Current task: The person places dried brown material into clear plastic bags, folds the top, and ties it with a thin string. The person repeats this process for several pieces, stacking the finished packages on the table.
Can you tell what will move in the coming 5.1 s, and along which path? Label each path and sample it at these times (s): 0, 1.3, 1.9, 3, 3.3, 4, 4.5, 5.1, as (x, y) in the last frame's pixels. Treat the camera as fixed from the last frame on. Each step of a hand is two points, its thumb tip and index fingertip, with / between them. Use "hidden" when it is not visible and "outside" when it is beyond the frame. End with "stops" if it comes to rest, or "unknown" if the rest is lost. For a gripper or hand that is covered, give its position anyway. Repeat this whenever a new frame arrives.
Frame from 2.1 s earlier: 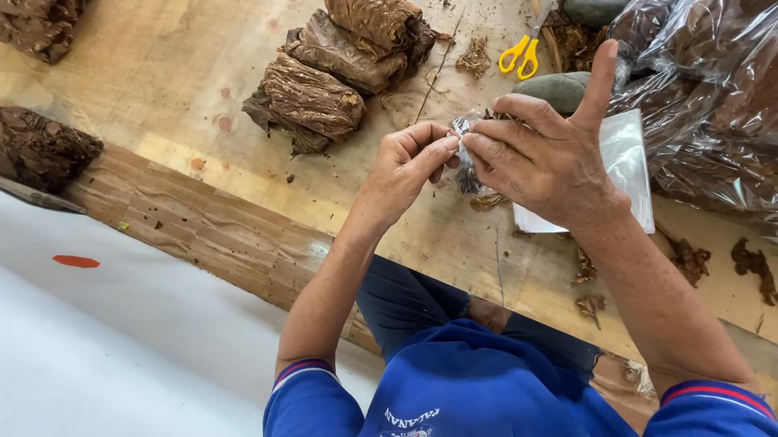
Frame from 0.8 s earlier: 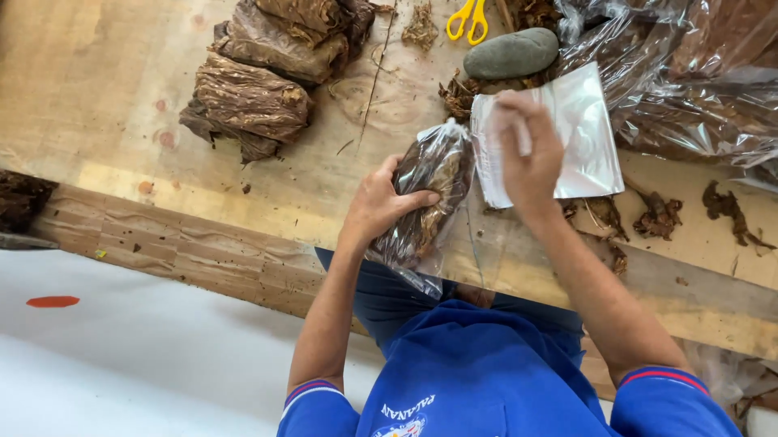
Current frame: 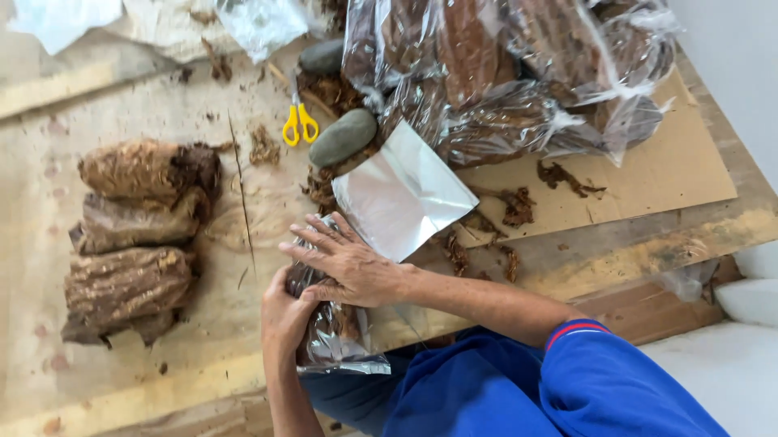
clear plastic bag: (407, 192) (407, 192) (391, 191) (446, 98) (367, 194) (277, 306) (317, 283) (338, 248)
left hand: (323, 282)/(304, 263) (309, 306)/(308, 284) (298, 330)/(292, 309) (343, 292)/(343, 256) (300, 251)/(307, 221) (214, 324)/(220, 334) (215, 315)/(230, 331) (216, 301)/(227, 289)

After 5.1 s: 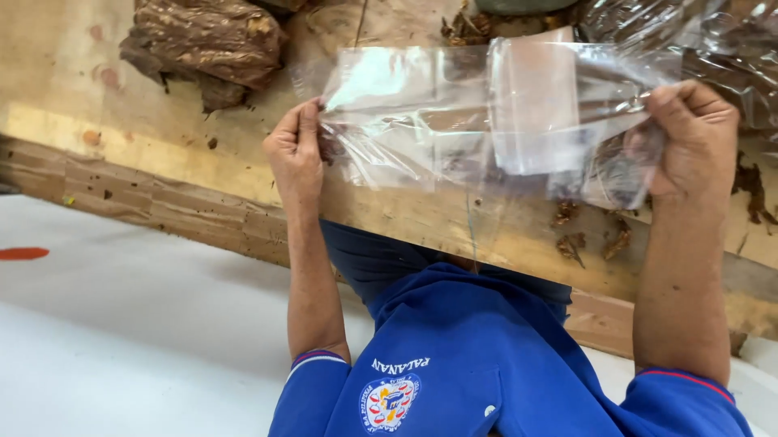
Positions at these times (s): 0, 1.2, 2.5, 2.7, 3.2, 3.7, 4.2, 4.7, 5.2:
bundle of dried brown leaves: (209, 39) (209, 39) (209, 39) (209, 39) (209, 39) (209, 39) (211, 31) (228, 19) (213, 26)
clear plastic bag: (480, 121) (416, 116) (407, 120) (407, 117) (356, 174) (470, 148) (580, 119) (577, 130) (552, 118)
left hand: (310, 105)/(323, 98) (354, 162)/(352, 160) (258, 109)/(271, 117) (290, 107)/(243, 76) (411, 205)/(402, 198) (344, 160)/(345, 143) (220, 48)/(184, 73) outside outside
right hand: (651, 86)/(663, 96) (479, 113)/(471, 78) (522, 106)/(530, 117) (520, 91)/(530, 119) (434, 187)/(445, 187) (584, 116)/(553, 122) (590, 187)/(650, 128) (587, 182)/(627, 158) (527, 153)/(561, 100)

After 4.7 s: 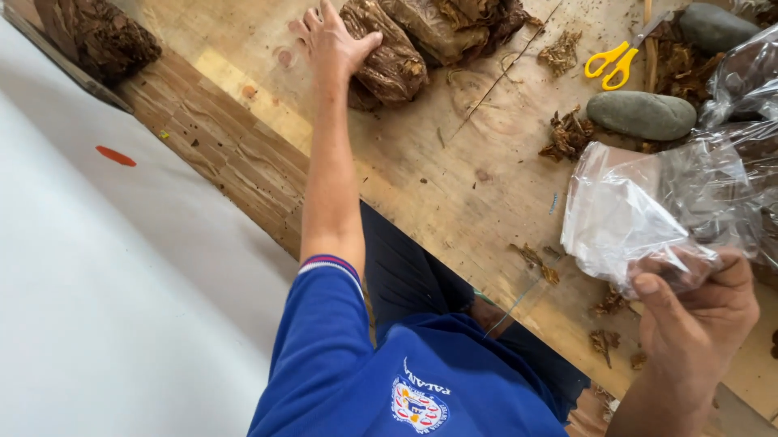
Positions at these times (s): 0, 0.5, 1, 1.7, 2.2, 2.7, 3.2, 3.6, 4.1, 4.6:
bundle of dried brown leaves: (384, 53) (384, 53) (482, 109) (417, 171) (513, 225) (498, 260) (487, 243) (469, 226) (494, 225) (543, 254)
clear plastic bag: (644, 231) (625, 215) (561, 177) (589, 212) (574, 158) (569, 152) (516, 136) (493, 152) (504, 133) (538, 157)
left hand: (380, 33)/(319, 2) (380, 16)/outside (472, 99)/(464, 62) (415, 198)/(409, 164) (484, 255)/(494, 216) (508, 275)/(503, 186) (481, 244)/(474, 196) (465, 224)/(456, 192) (492, 244)/(488, 190) (545, 266)/(541, 221)
right hand: (642, 274)/(684, 264) (596, 232)/(638, 201) (476, 172)/(493, 140) (573, 190)/(592, 168) (559, 178)/(567, 169) (496, 232)/(494, 222) (539, 211)/(544, 198) (530, 204)/(539, 201) (513, 209)/(523, 174) (565, 223)/(571, 206)

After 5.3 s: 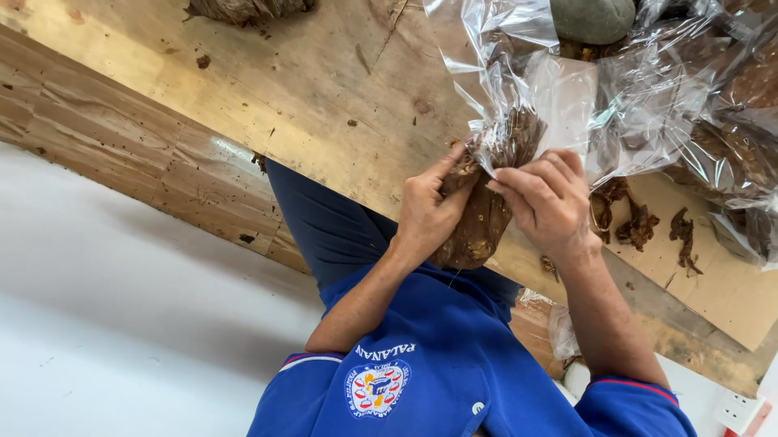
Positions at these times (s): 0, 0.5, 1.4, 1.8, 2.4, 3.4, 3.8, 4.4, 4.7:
bundle of dried brown leaves: (489, 188) (487, 168) (450, 173) (483, 162) (490, 187) (482, 157) (478, 153) (508, 111) (560, 116)
clear plastic bag: (498, 73) (513, 85) (485, 105) (504, 90) (512, 119) (484, 116) (471, 108) (513, 99) (560, 116)
left hand: (473, 182)/(472, 140) (463, 178)/(466, 175) (425, 129)/(428, 152) (480, 171)/(463, 137) (460, 167)/(459, 142) (480, 241)/(473, 194) (490, 236)/(497, 173) (465, 164)/(477, 149) (505, 155)/(506, 141)
right hand: (491, 182)/(494, 173) (464, 191)/(460, 186) (483, 208)/(484, 199) (486, 204)/(506, 182) (498, 216)/(517, 200) (511, 166)/(512, 171) (515, 166)/(501, 178) (492, 205)/(503, 208) (500, 233)/(493, 227)

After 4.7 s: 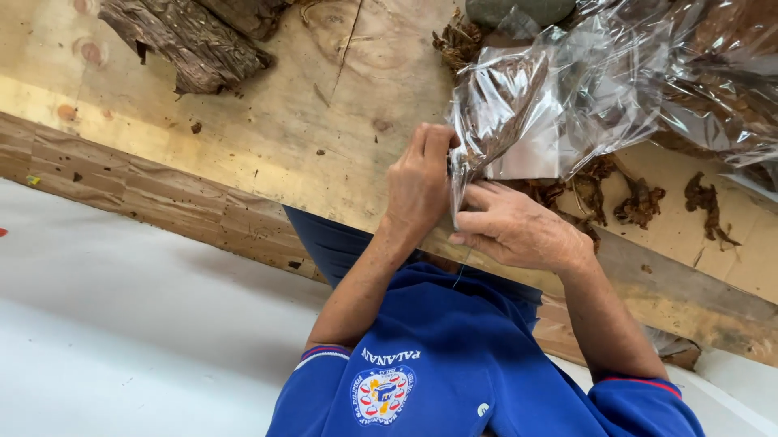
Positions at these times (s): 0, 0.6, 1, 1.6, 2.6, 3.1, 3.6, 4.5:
bundle of dried brown leaves: (498, 112) (498, 128) (417, 144) (377, 143) (373, 128) (373, 132) (375, 102) (366, 94)
clear plastic bag: (498, 112) (520, 126) (413, 125) (371, 135) (367, 129) (369, 130) (367, 107) (358, 109)
left hand: (463, 158)/(456, 145) (444, 116)/(423, 118) (329, 99)/(328, 67) (301, 95)/(296, 103) (315, 161)/(300, 160) (318, 165)/(317, 188) (318, 166)/(312, 167) (289, 177)/(287, 180)
right hand: (457, 234)/(453, 230) (618, 70)/(599, 121) (501, 69)/(489, 103) (405, 143)/(434, 84) (430, 119)/(469, 99) (383, 175)/(408, 93) (431, 111)/(440, 86) (318, 150)/(311, 96)

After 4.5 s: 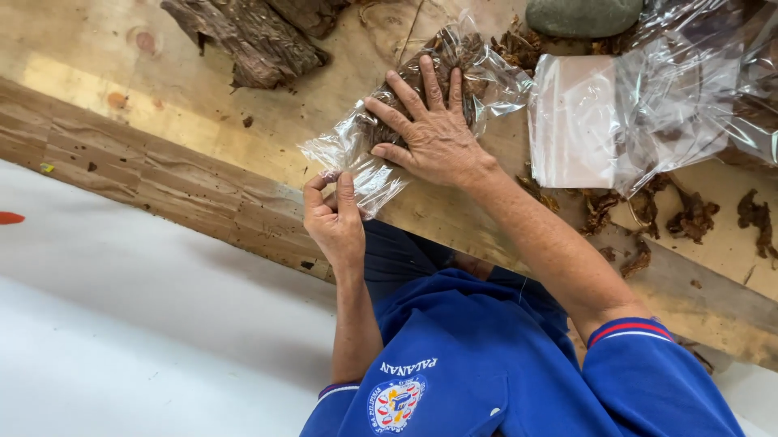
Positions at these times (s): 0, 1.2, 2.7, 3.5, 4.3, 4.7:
bundle of dried brown leaves: (425, 97) (511, 190) (400, 219) (513, 153) (446, 138) (436, 133)
clear plastic bag: (416, 112) (541, 155) (423, 219) (532, 135) (467, 130) (457, 128)
left hand: (345, 177)/(340, 179) (525, 111)/(529, 88) (634, 228)/(667, 166) (545, 123)/(566, 102) (473, 119)/(475, 116) (470, 121)/(469, 114)
right hand: (374, 151)/(366, 96) (535, 159)/(558, 95) (717, 277)/(632, 275) (552, 112)/(551, 82) (479, 120)/(479, 100) (480, 130)/(475, 121)

